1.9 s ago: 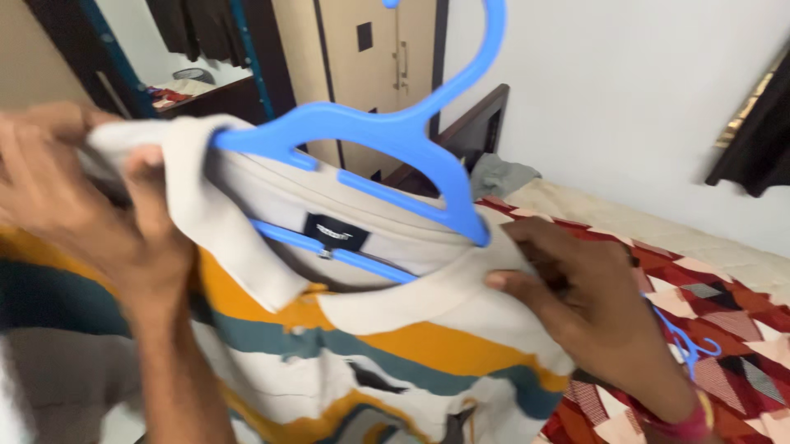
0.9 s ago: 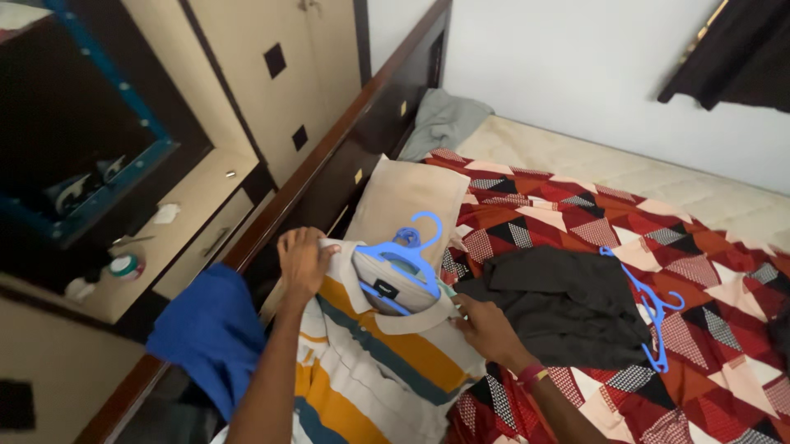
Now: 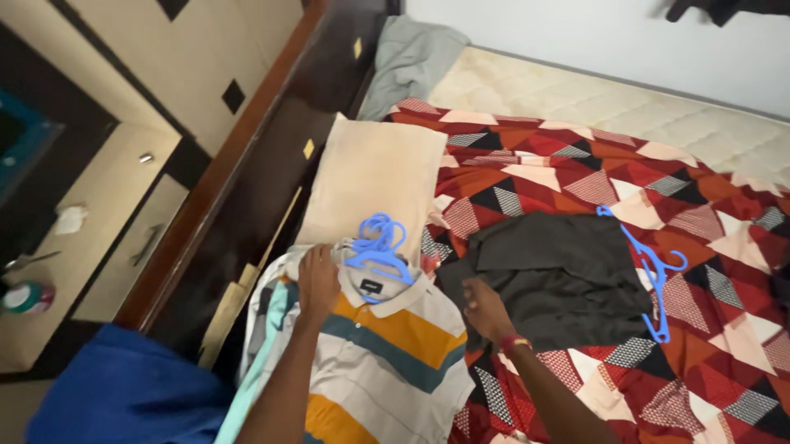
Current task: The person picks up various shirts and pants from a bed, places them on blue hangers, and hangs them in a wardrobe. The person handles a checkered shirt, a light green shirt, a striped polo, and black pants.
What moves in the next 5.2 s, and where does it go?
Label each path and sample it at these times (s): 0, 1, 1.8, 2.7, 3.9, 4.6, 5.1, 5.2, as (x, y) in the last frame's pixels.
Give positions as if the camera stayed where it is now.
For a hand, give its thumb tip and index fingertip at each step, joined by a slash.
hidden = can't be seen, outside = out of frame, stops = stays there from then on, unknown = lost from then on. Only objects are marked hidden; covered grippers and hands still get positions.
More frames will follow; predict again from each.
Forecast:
black pants on blue hanger: (555, 281) (555, 281) (555, 281) (604, 278) outside outside outside outside
left hand: (337, 268)/(332, 247) (519, 313)/(523, 288) (571, 330)/(577, 304) (693, 326)/(674, 300) outside outside unknown
right hand: (470, 309)/(467, 283) (620, 387)/(640, 373) (655, 352)/(674, 342) (693, 363)/(706, 368) outside outside outside outside

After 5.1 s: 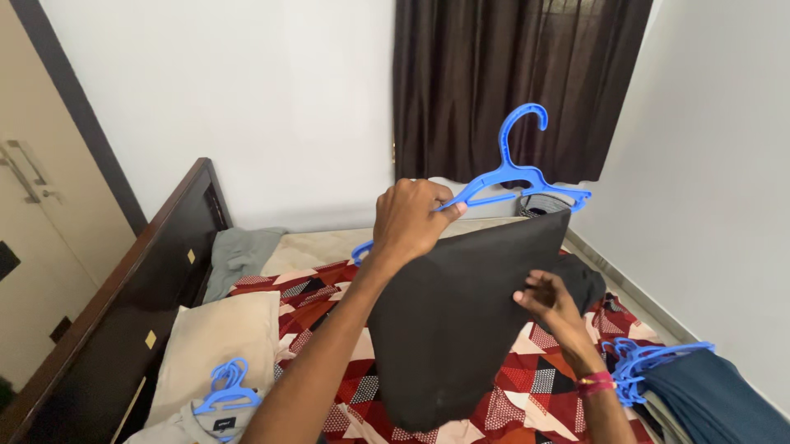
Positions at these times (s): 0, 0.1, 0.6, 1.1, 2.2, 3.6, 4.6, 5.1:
black pants on blue hanger: (457, 314) (461, 315) (465, 329) (458, 302) (443, 335) (452, 352) (496, 381) (512, 401)
left hand: (467, 205)/(454, 201) (457, 207)/(445, 208) (434, 205)/(425, 209) (426, 201)/(419, 205) (448, 208)/(438, 211) (377, 231)/(357, 210) (513, 282)/(512, 274) (516, 304)/(512, 300)
right hand: (520, 293)/(534, 273) (523, 283)/(533, 267) (541, 229)/(535, 237) (531, 269)/(529, 269) (476, 209)/(492, 200) (456, 237)/(471, 219) (533, 257)/(530, 242) (587, 283)/(575, 237)

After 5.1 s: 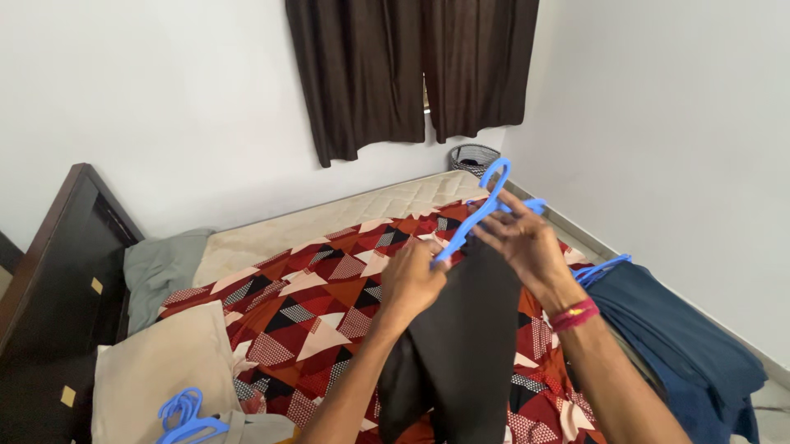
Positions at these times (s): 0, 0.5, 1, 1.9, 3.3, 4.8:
black pants on blue hanger: (457, 345) (485, 373) (542, 385) (754, 390) outside (686, 361)
left hand: (447, 258)/(443, 255) (472, 270)/(471, 270) (539, 285)/(537, 289) (787, 279)/outside (754, 221)/(753, 211) (584, 309)/(577, 300)
right hand: (504, 226)/(490, 185) (561, 272)/(567, 237) (652, 339)/(675, 306) outside outside (657, 254)/(640, 252)

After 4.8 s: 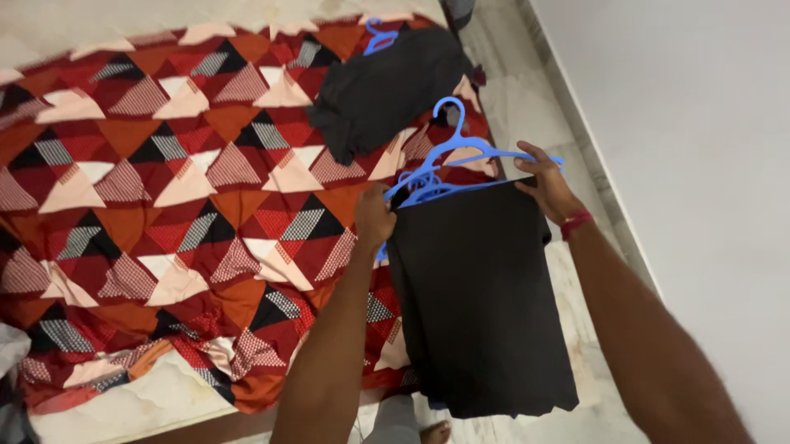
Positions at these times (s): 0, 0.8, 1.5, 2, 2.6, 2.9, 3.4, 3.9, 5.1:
black pants on blue hanger: (479, 296) (481, 287) (453, 236) stops
left hand: (389, 204)/(388, 189) (421, 179)/(408, 149) (489, 180)/(485, 156) (593, 186)/(584, 165) (627, 149)/(610, 130) (650, 124)/(635, 108) (726, 84)/(711, 73) (732, 59)/(719, 48) outside
right hand: (521, 161)/(519, 144) (500, 196)/(503, 154) (604, 191)/(624, 146) (755, 197)/outside (763, 156)/outside (775, 117)/outside outside outside outside

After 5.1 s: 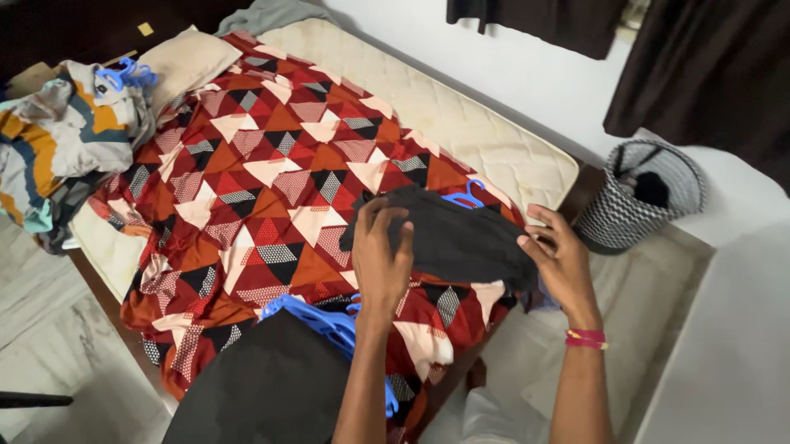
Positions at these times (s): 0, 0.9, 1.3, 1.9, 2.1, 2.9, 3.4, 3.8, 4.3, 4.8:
black graphic T-shirt on blue hanger: (451, 241) (465, 255) (453, 260) (449, 254) (449, 240) (307, 209) (162, 259) (2, 300) outside outside
left hand: (406, 225)/(400, 214) (479, 166)/(470, 154) (456, 159)/(447, 153) (452, 167)/(441, 162) (453, 168)/(443, 159) (167, 228)/(141, 222) outside outside unknown
right hand: (521, 240)/(532, 210) (510, 239)/(506, 221) (495, 249)/(507, 228) (476, 232)/(472, 225) (457, 202)/(453, 200) (209, 154)/(181, 136) outside outside unknown

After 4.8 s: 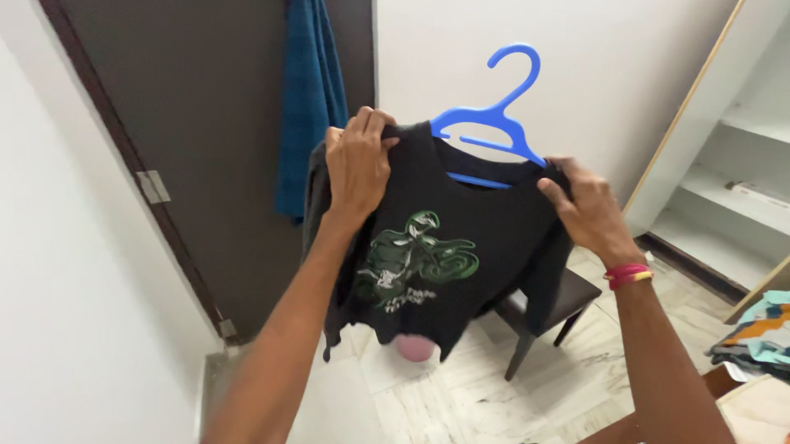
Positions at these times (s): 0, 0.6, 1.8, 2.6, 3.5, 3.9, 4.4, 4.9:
black graphic T-shirt on blue hanger: (432, 247) (435, 250) (496, 207) (576, 171) (642, 162) (700, 156) (753, 162) (762, 153)
left hand: (394, 134)/(390, 124) (399, 166)/(398, 151) (492, 113)/(474, 112) (575, 93)/(566, 90) (663, 86)/(655, 80) (725, 82)/(713, 68) (784, 94)/(773, 85) outside
right hand: (540, 182)/(552, 158) (524, 169)/(529, 161) (589, 142)/(605, 137) (672, 110)/(688, 103) (769, 108)/(788, 101) outside outside outside

